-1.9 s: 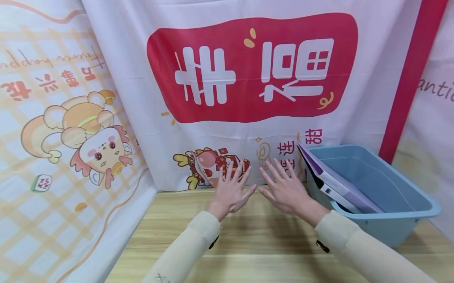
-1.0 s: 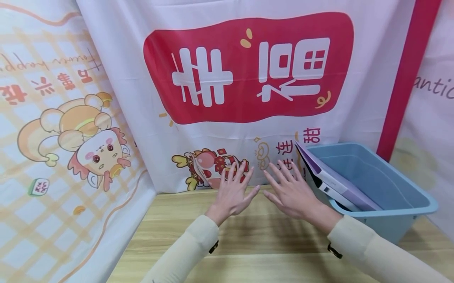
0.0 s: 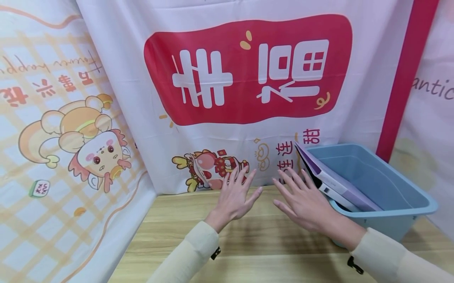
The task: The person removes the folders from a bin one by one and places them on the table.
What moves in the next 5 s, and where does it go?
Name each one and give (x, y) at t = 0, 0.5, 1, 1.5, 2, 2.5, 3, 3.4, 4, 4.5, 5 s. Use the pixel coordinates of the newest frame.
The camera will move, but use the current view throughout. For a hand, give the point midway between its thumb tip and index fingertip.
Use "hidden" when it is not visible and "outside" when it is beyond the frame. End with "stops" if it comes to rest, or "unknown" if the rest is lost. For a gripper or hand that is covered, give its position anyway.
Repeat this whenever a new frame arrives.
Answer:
left hand: (255, 179) (255, 181) (255, 183) (259, 181) (265, 178) (275, 175) (289, 175) (298, 174) (309, 173) (315, 173) (320, 170)
right hand: (270, 191) (272, 201) (278, 209) (292, 214) (310, 217) (327, 213) (344, 208) (359, 206) (372, 209) (378, 211) (379, 211)

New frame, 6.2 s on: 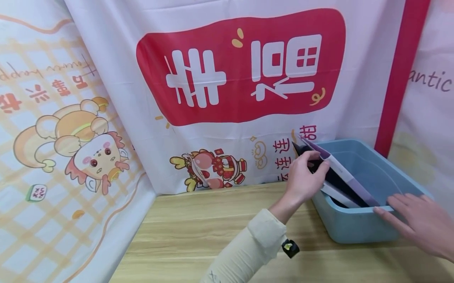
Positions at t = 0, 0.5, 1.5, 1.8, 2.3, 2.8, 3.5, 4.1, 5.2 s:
purple folder: (341, 171) (345, 167) (352, 162) (355, 161) (356, 161) (356, 164) (354, 168) (350, 168) (348, 168)
left hand: (320, 157) (327, 153) (342, 150) (345, 149) (348, 148) (346, 149) (347, 156) (345, 157) (338, 153)

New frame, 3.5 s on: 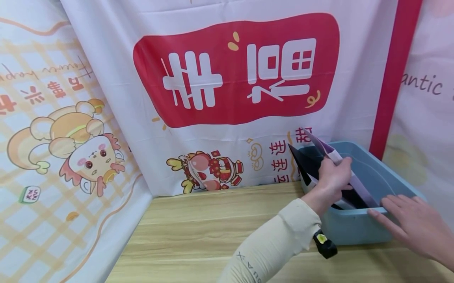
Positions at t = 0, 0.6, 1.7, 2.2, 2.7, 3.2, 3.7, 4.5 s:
purple folder: (348, 170) (344, 169) (342, 170) (336, 165) (330, 160) (326, 157) (320, 148) (307, 145)
left hand: (341, 158) (339, 159) (332, 155) (326, 154) (318, 151) (312, 149) (307, 145) (292, 143)

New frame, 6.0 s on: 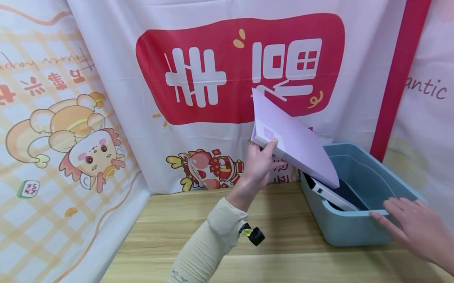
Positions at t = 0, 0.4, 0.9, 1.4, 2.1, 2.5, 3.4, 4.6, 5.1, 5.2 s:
purple folder: (293, 141) (286, 139) (277, 137) (265, 135) (252, 134) (244, 141) (242, 167) (258, 201) (264, 211) (266, 213)
left hand: (269, 133) (259, 131) (246, 129) (232, 126) (215, 128) (204, 135) (195, 150) (212, 171) (219, 177) (221, 178)

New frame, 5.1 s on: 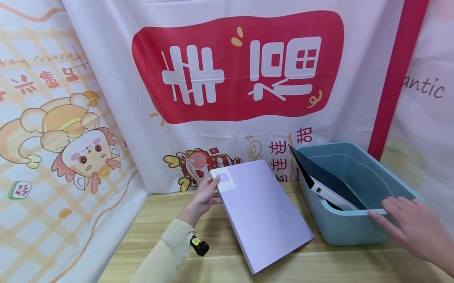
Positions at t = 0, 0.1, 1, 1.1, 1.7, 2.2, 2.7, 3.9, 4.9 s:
purple folder: (262, 211) (264, 213) (274, 219) (276, 219) (281, 222) (282, 222) (282, 222) (282, 222) (286, 223)
left hand: (217, 177) (219, 177) (231, 181) (233, 182) (238, 186) (239, 188) (240, 194) (238, 197) (247, 188)

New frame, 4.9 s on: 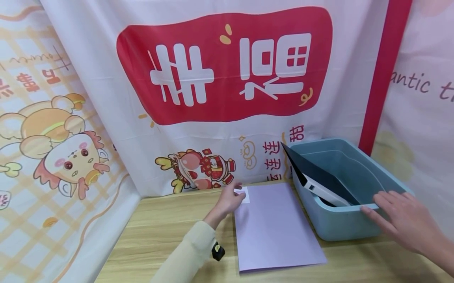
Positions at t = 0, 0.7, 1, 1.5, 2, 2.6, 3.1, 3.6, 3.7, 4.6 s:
left hand: (241, 188) (253, 190) (259, 190) (265, 190) (277, 189) (290, 185) (299, 183) (305, 180) (306, 179) (312, 172)

